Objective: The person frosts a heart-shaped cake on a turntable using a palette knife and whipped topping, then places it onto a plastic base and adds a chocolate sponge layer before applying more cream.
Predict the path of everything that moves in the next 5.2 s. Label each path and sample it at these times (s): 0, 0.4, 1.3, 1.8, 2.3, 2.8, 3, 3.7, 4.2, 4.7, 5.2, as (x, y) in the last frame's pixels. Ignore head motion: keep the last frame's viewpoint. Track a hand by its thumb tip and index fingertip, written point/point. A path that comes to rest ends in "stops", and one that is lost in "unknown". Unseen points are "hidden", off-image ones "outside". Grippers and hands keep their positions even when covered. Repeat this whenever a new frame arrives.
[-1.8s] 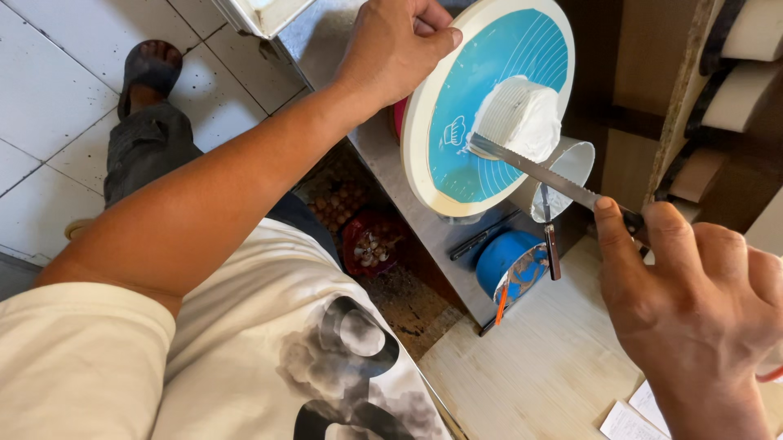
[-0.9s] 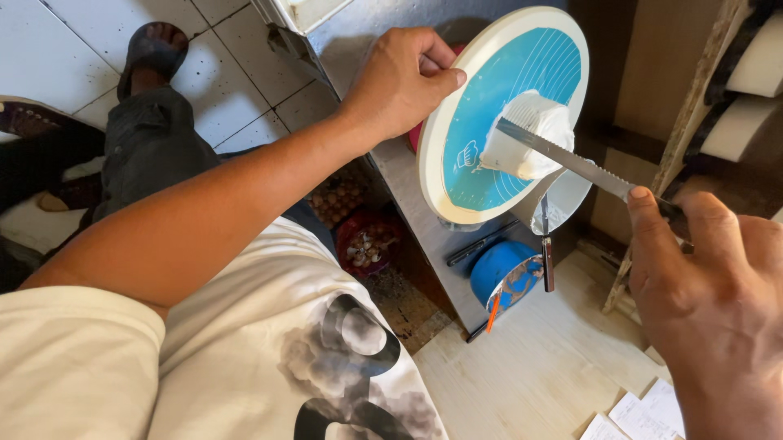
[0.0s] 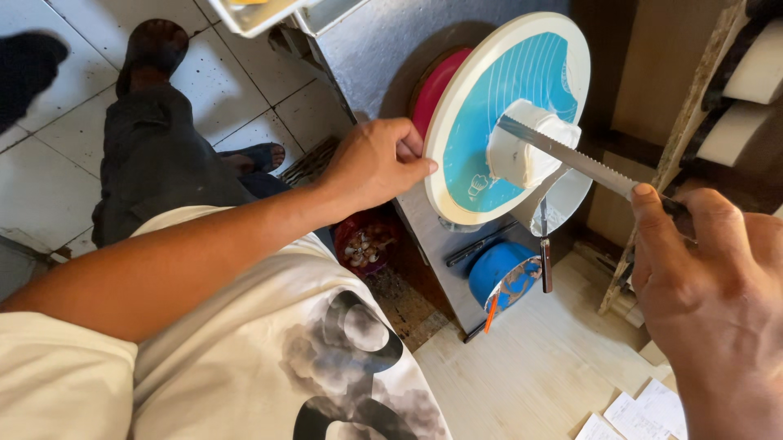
white cake turntable with blue mat: (508, 117) (506, 117) (508, 116) (508, 117) (506, 116) (506, 117) (514, 120) (529, 127) (531, 134) (528, 134) (538, 135)
heart-shaped white frosted cake: (532, 144) (531, 144) (528, 140) (527, 143) (525, 143) (526, 147) (536, 148) (544, 143) (541, 144) (537, 142) (553, 145)
long serrated knife with black handle: (596, 171) (592, 174) (587, 188) (590, 181) (591, 170) (595, 161) (648, 140) (506, 259) (535, 261) (533, 268) (497, 289)
left hand: (436, 170)/(419, 166) (436, 187)/(413, 185) (459, 149)/(416, 154) (453, 124)/(437, 132) (449, 130)/(432, 137) (436, 176)/(413, 182) (438, 195)/(410, 194) (445, 204)/(426, 193) (448, 169)/(436, 166) (449, 180)/(435, 178) (449, 176)/(434, 180)
right hand: (662, 208)/(639, 199) (654, 204)/(635, 201) (649, 228)/(629, 217) (656, 216)/(634, 209) (662, 209)/(636, 199) (670, 200)/(640, 192) (715, 192)/(696, 176) (474, 295)/(488, 288) (490, 284)/(512, 274) (496, 299)/(507, 294) (470, 320)/(474, 318)

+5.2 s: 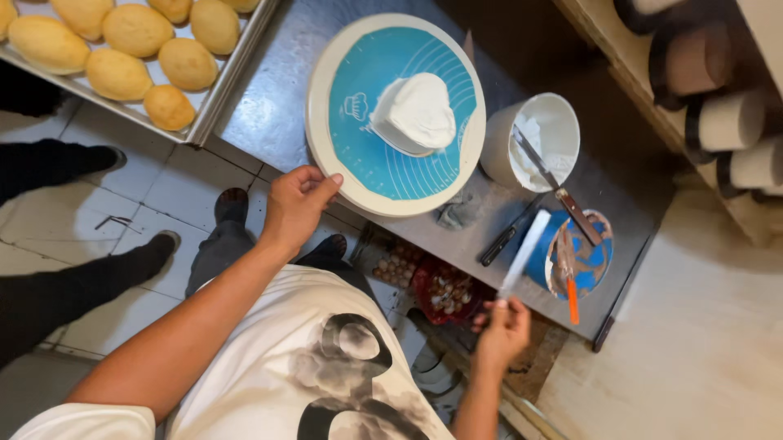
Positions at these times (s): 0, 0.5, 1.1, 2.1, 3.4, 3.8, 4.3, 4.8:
white cake turntable with blue mat: (395, 115) (381, 121) (389, 117) (398, 117) (394, 119) (389, 118) stops
heart-shaped white frosted cake: (415, 114) (398, 123) (410, 122) (421, 122) (413, 119) (409, 118) (411, 121) (406, 124)
long serrated knife with black handle: (516, 266) (458, 162) (481, 132) (394, 99) (401, 137) (401, 138) (394, 135) (389, 130)
left hand: (340, 185)/(336, 194) (327, 205)/(329, 182) (335, 206)/(321, 192) (361, 217)/(351, 210) (332, 195)/(315, 182) (321, 184)/(302, 171) (331, 193)/(314, 181) (318, 179)/(299, 166)
right hand: (503, 310)/(507, 306) (510, 233)/(509, 215) (549, 168)/(541, 159) (437, 90)/(426, 97) (434, 132)/(440, 141) (430, 136)/(446, 148) (426, 128)/(435, 141) (420, 119)/(429, 134)

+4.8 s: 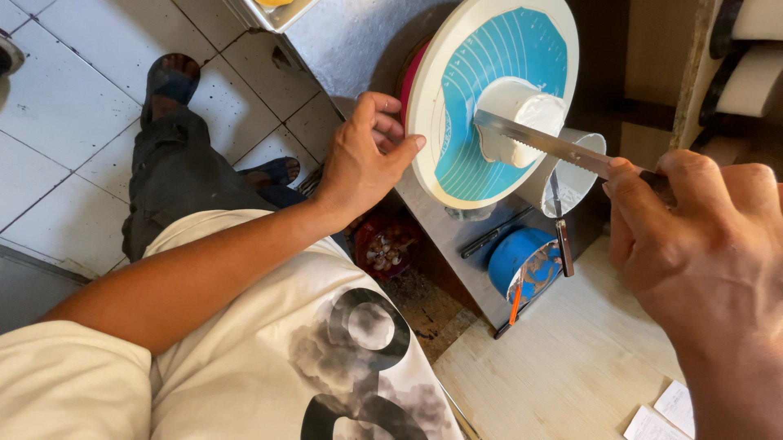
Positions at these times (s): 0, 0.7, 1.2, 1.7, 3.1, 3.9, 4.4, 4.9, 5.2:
white cake turntable with blue mat: (492, 98) (491, 99) (492, 107) (496, 105) (496, 105) (501, 100) stops
heart-shaped white frosted cake: (520, 121) (520, 122) (522, 125) (537, 130) (537, 130) (527, 120) (529, 124) (520, 118) (523, 119)
long serrated knife with black handle: (570, 153) (573, 163) (663, 254) (561, 249) (492, 264) (577, 175) (556, 164) (546, 173) (538, 189)
left hand: (422, 148)/(399, 119) (421, 144)/(401, 115) (431, 182)/(407, 149) (406, 224)/(411, 203) (455, 243)/(468, 213) outside/(543, 1) (501, 35)/(502, 34) (455, 71)/(457, 67) (445, 100)/(444, 99)
right hand: (626, 168)/(622, 185) (634, 184)/(618, 191) (696, 319)/(702, 303) (535, 277)/(546, 267) (476, 300)/(474, 292) (542, 221)/(561, 207) (522, 213)/(541, 196) (513, 224)/(532, 206) (509, 237)/(526, 219)

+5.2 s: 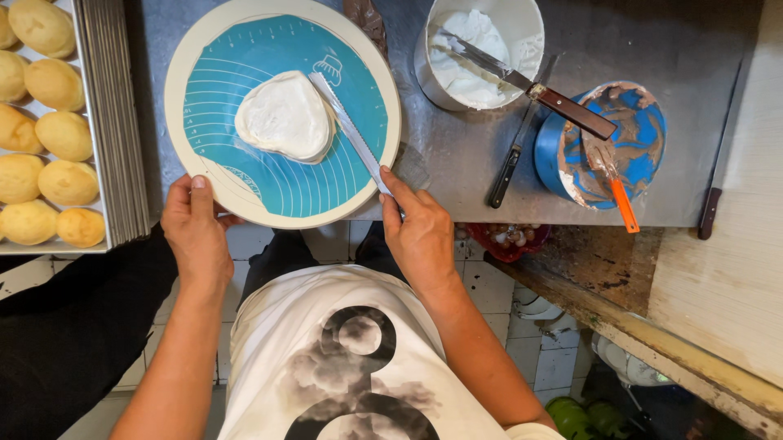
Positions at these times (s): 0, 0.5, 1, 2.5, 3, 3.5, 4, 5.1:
long serrated knife with black handle: (360, 145) (370, 157) (376, 157) (381, 201) (470, 144) (368, 124) (359, 139) (373, 186)
left hand: (198, 188)/(210, 182) (249, 221)/(254, 223) (226, 200)/(233, 209) (339, 247)/(338, 238) (211, 212)/(215, 204) (158, 83)/(172, 86) (162, 121)/(174, 117) (278, 234)/(283, 241)
right hand: (386, 204)/(381, 177) (399, 215)/(394, 189) (405, 214)/(400, 188) (414, 257)/(408, 233) (484, 210)/(481, 185) (395, 187)/(395, 163) (390, 197)/(387, 171) (402, 238)/(396, 215)

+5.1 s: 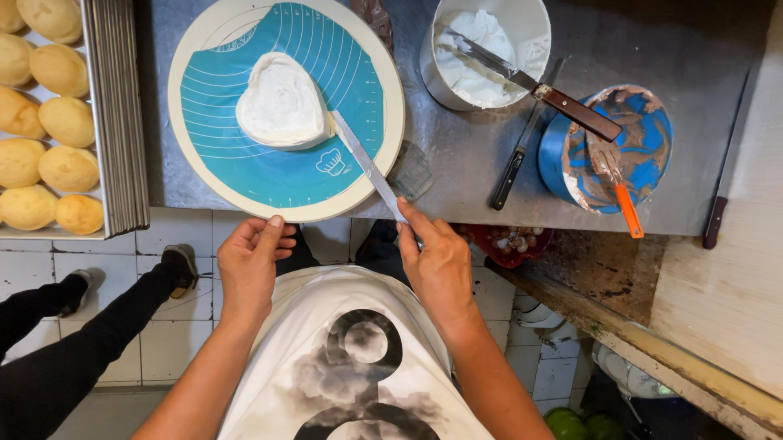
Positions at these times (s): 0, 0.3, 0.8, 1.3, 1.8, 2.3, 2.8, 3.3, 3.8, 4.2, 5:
white cake turntable with blue mat: (286, 106) (284, 108) (282, 107) (287, 123) stops
heart-shaped white frosted cake: (284, 103) (281, 104) (283, 105) (292, 118) stops
long serrated knife with black handle: (376, 178) (382, 196) (472, 117) (469, 160) (471, 165) (472, 187) (490, 210) (512, 182) (530, 188) (543, 192) (531, 162)
left hand: (278, 225)/(283, 232) (284, 226)/(289, 235) (278, 221)/(276, 220) (281, 218)/(277, 211) (312, 252)/(296, 224) (394, 242)/(425, 214) (426, 191)/(434, 171) (411, 217)/(427, 169) (257, 205)/(265, 222) (179, 191)/(199, 181) (208, 189)/(195, 171)
right hand: (403, 232)/(398, 208) (415, 253)/(409, 230) (480, 187)/(484, 160) (470, 215)/(471, 187) (485, 236)/(484, 208) (464, 230)/(476, 204) (499, 235)/(471, 242) (498, 225)/(504, 195) (474, 256)/(485, 226) (564, 253)/(561, 232) (562, 220)/(555, 201)

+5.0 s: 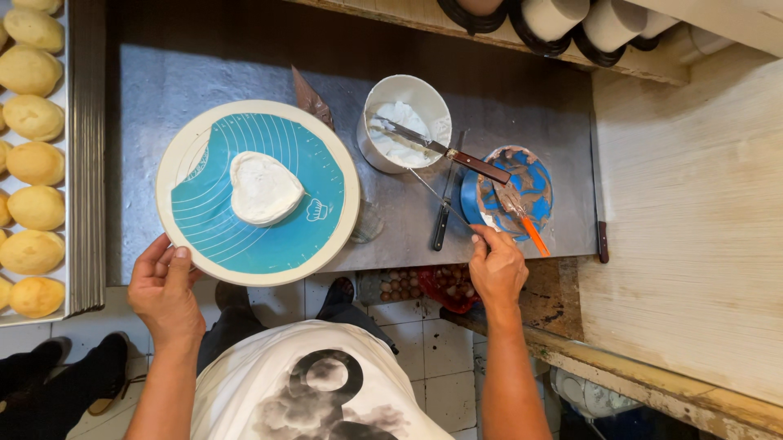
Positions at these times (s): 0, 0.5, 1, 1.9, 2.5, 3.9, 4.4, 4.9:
heart-shaped white frosted cake: (264, 188) (263, 188) (255, 193) (251, 190) (248, 189) (253, 187) (255, 192) (257, 193)
long serrated knife with black handle: (450, 208) (457, 202) (420, 227) (372, 211) (325, 203) (429, 186) (380, 225) (330, 204)
left hand: (182, 257)/(168, 243) (186, 259)/(172, 247) (189, 272)/(172, 261) (179, 259)/(171, 251) (181, 258)/(173, 251) (197, 269)/(187, 262) (174, 262)/(175, 255) (180, 258)/(171, 248)
right hand: (482, 249)/(474, 235) (462, 240)/(464, 222) (442, 279)/(440, 256) (401, 255)/(398, 240) (362, 242)/(360, 229) (428, 219)/(424, 203) (407, 269)/(400, 251) (367, 245)/(363, 231)

